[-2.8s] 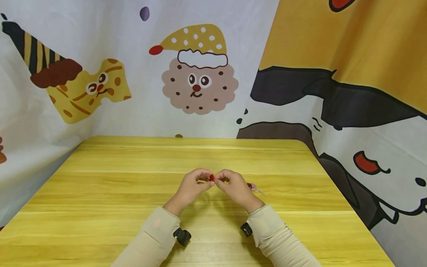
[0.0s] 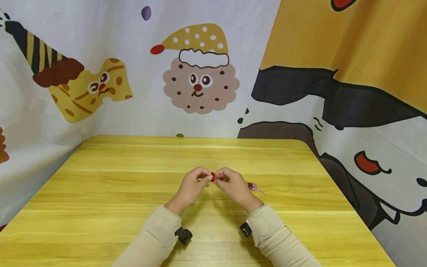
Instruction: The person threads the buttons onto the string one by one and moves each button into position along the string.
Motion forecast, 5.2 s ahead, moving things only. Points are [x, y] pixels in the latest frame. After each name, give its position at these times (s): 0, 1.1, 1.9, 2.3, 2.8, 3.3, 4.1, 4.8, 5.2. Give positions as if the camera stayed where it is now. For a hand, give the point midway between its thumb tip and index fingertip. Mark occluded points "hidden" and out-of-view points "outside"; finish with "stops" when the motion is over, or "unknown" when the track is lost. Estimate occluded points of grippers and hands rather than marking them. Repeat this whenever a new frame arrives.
red button: [213, 177] [215, 179] [216, 179] [219, 178] [222, 177] [226, 177] [230, 178] [231, 180] [230, 181]
left hand: [213, 178] [213, 179] [212, 176] [210, 175] [209, 174] [207, 174] stops
right hand: [214, 180] [212, 180] [215, 180] [217, 179] [220, 180] [224, 180] [229, 181] [230, 183] [230, 185]

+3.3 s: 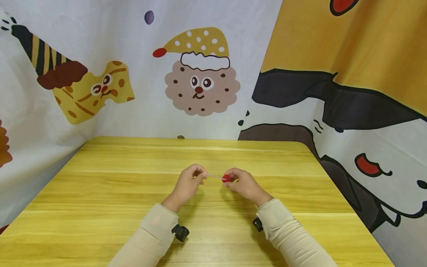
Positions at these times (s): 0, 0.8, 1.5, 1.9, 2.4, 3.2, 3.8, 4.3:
red button: [227, 179] [230, 179] [232, 181] [231, 183] [231, 185] stops
right hand: [225, 181] [230, 183] [231, 185] [230, 187] [230, 190] [230, 191] [231, 180] [246, 177]

